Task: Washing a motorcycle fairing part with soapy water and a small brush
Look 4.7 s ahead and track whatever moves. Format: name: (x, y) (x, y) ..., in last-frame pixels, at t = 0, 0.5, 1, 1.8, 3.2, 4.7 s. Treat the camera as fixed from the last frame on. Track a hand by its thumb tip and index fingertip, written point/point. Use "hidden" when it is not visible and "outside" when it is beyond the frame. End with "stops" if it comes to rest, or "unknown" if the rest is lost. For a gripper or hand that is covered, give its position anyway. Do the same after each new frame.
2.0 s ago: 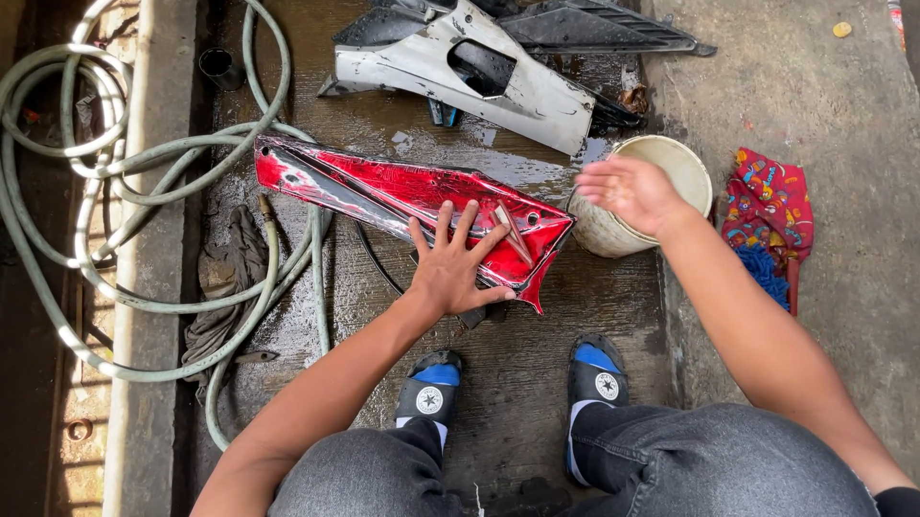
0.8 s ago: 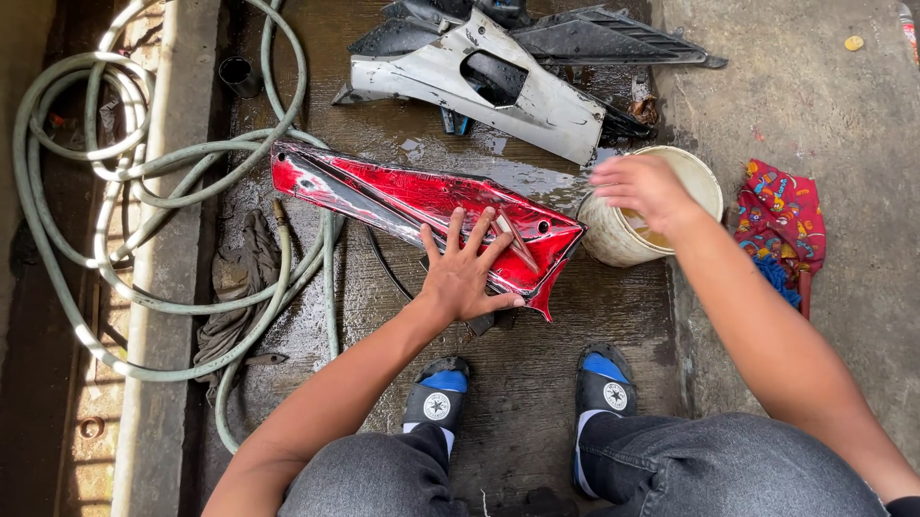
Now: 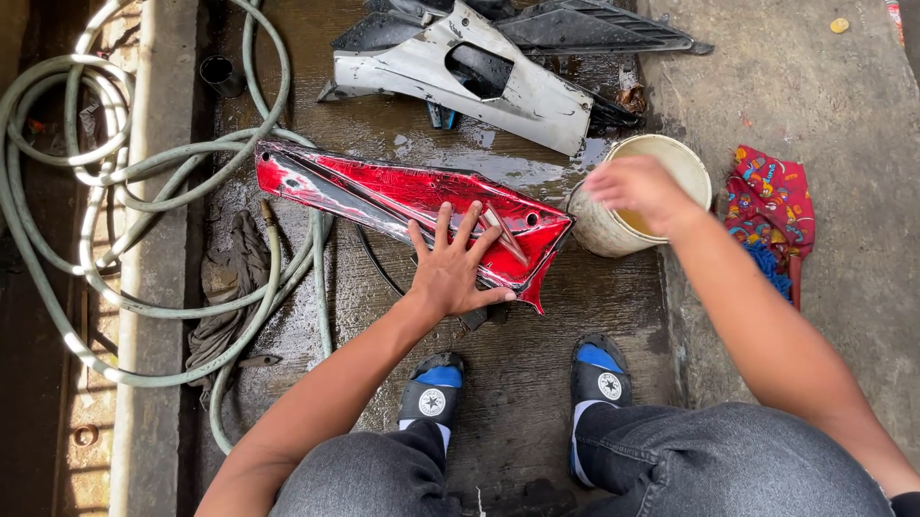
red and black motorcycle fairing panel: (417, 203) (417, 201) (419, 200) (421, 199) (427, 191) (431, 170)
small folded reddish-brown sandpaper: (505, 236) (505, 236) (512, 227) (589, 224) (585, 233) hidden
left hand: (512, 297)/(496, 231) (512, 296)/(497, 231) (510, 296)/(499, 219) (508, 312)/(523, 226) (515, 323)/(527, 245) (446, 189)/(404, 162)
right hand: (602, 163)/(590, 173) (624, 154)/(604, 164) (533, 251)/(514, 234) (586, 234)/(579, 217) (581, 233)/(585, 226) (556, 278)/(561, 278)

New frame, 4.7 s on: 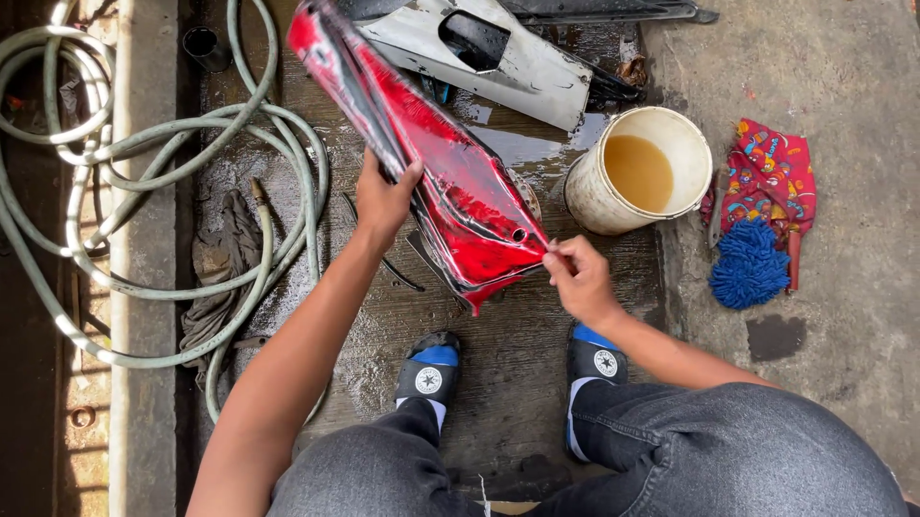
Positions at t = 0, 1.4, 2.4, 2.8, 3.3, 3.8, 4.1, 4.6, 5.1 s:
red and black motorcycle fairing panel: (417, 146) (511, 146) (512, 150) stops
left hand: (433, 166)/(389, 138) (495, 300)/(486, 186) stops
right hand: (546, 257)/(551, 256) (519, 291)/(506, 277) (531, 239)/(517, 223) (516, 267)/(507, 262) (522, 255)/(511, 243) (519, 255)/(506, 245) (521, 254)/(511, 244) (522, 256)/(509, 245) (517, 279)/(503, 270)

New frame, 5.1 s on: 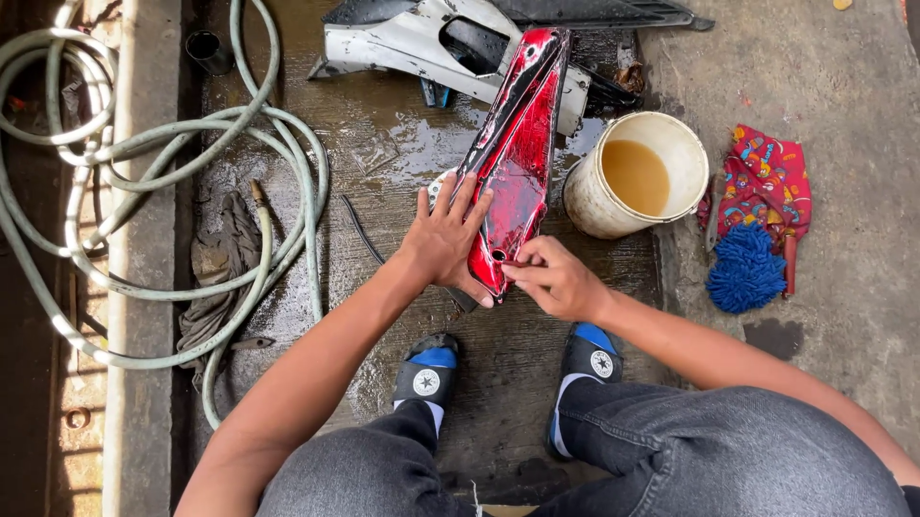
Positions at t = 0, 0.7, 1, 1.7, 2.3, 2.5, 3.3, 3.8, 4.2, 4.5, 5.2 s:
right hand: (516, 282)/(503, 273) (528, 237)/(517, 225) (522, 251)/(509, 241) (538, 228)/(527, 214) (537, 247)/(525, 237) (519, 286)/(508, 273) (515, 286)/(503, 279) (520, 261)/(509, 251) (515, 275)/(504, 274) (512, 267)/(503, 269) (515, 258)/(498, 256)

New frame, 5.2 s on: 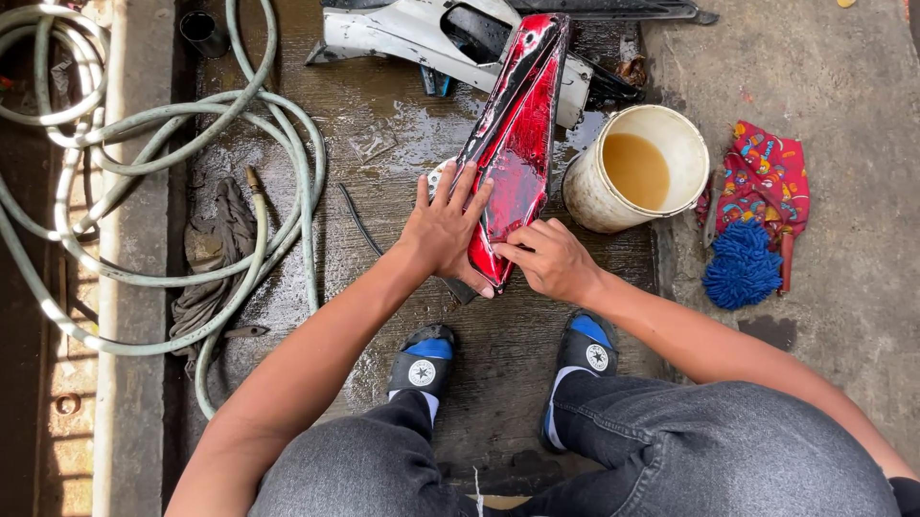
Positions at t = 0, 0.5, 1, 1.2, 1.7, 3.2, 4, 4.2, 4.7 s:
red and black motorcycle fairing panel: (514, 146) (515, 145) (514, 144) (514, 146) (512, 146) (515, 146) (488, 127) stops
small folded reddish-brown sandpaper: hidden hidden hidden hidden (530, 220) (512, 255) (519, 230) (509, 263) (518, 225)
right hand: (513, 250)/(496, 248) (516, 282)/(497, 274) (530, 266)/(503, 263) (542, 229)/(520, 226) (552, 229)/(528, 227) (528, 265)/(508, 264) (538, 243)/(518, 234) (523, 272)/(503, 271) (537, 236)/(513, 231)

